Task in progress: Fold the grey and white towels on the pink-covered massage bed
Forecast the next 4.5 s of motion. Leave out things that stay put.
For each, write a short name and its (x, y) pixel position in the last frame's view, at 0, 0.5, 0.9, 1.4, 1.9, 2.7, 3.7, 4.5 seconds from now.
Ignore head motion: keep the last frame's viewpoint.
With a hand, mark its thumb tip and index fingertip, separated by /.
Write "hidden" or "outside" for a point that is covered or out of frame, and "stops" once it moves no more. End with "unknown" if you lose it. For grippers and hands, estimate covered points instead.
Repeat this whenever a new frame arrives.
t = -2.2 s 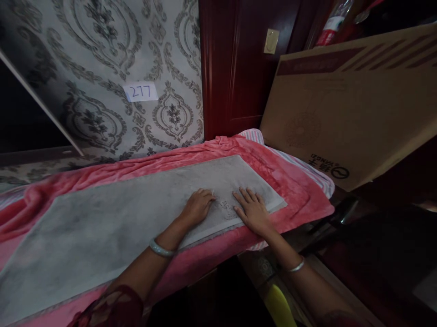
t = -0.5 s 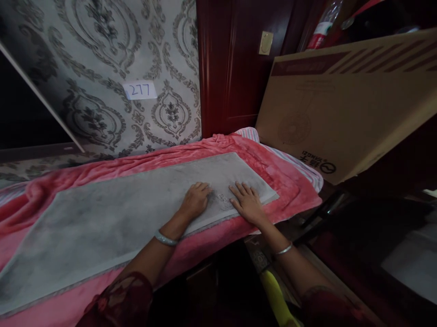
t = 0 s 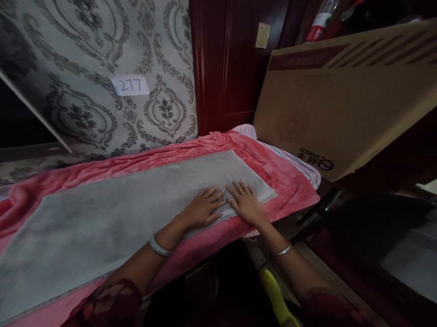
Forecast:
left hand: (221, 217)/(228, 203) (211, 200)/(215, 200) (212, 202)/(219, 200) (212, 204)/(219, 201) (205, 198)/(214, 192) (211, 200)/(213, 187) (210, 196)/(211, 197) (200, 221)/(204, 224)
right hand: (228, 199)/(226, 187) (228, 199)/(226, 187) (228, 198)/(225, 188) (222, 193)/(219, 195) (221, 194)/(213, 188) (225, 190)/(224, 177) (268, 183)/(265, 182) (268, 187)/(269, 187)

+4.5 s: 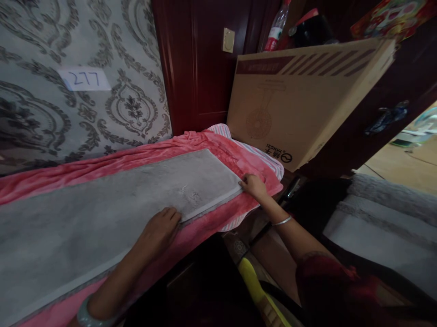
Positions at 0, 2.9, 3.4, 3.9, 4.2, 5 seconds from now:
grey towel: (106, 213) (142, 217) (139, 216) (133, 212) stops
left hand: (175, 224)/(179, 225) outside outside outside (61, 231)/(57, 215) (21, 228)/(0, 235)

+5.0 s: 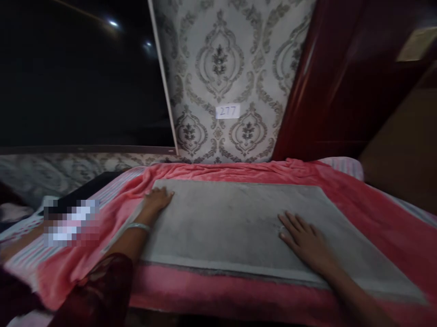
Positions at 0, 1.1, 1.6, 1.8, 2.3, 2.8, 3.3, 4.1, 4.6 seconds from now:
left hand: (173, 191)/(165, 190) (176, 186)/(171, 185) (243, 196)/(242, 187) (237, 196)/(236, 187) unknown
right hand: (281, 233)/(278, 217) (309, 195)/(312, 191) (246, 194)/(244, 186) (256, 193)/(254, 185) (316, 195)/(318, 191) (242, 211)/(240, 197) (258, 274)/(247, 248) (210, 211)/(207, 197) (175, 303)/(162, 275)

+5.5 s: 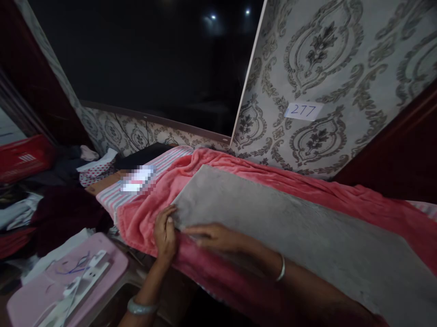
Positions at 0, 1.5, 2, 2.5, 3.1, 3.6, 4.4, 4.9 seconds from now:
grey towel: (277, 233) (287, 227) stops
right hand: (194, 236)/(181, 226) (264, 256)/(255, 226) (297, 312)/(279, 267) (344, 247)/(341, 229) (400, 282)/(380, 255) (407, 291)/(419, 280) outside unknown

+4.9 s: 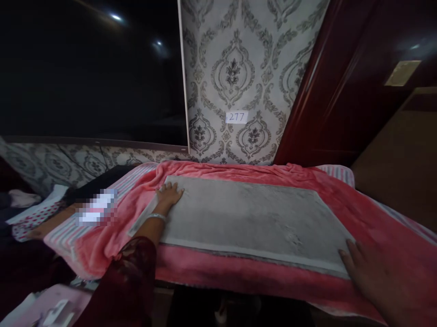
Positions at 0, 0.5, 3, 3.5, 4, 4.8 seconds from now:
grey towel: (236, 213) (236, 213) (228, 224) (235, 211) (237, 214) (237, 214)
left hand: (183, 189)/(176, 183) (201, 185)/(198, 178) unknown

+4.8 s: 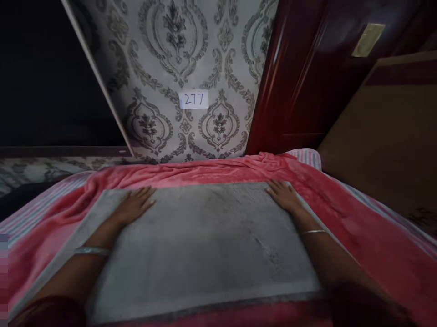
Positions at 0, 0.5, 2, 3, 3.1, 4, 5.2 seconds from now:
left hand: (154, 199)/(156, 189) (133, 222)/(134, 209) (198, 313)/(203, 277) (82, 305)/(71, 286) (82, 305)/(72, 286) (106, 284)/(92, 265) (71, 310)/(63, 280)
right hand: (266, 189)/(266, 182) (277, 203)/(276, 194) (213, 299)/(203, 272) (189, 301)/(180, 274) (190, 305)/(180, 279) (153, 277)/(148, 251) (92, 325)/(84, 296)

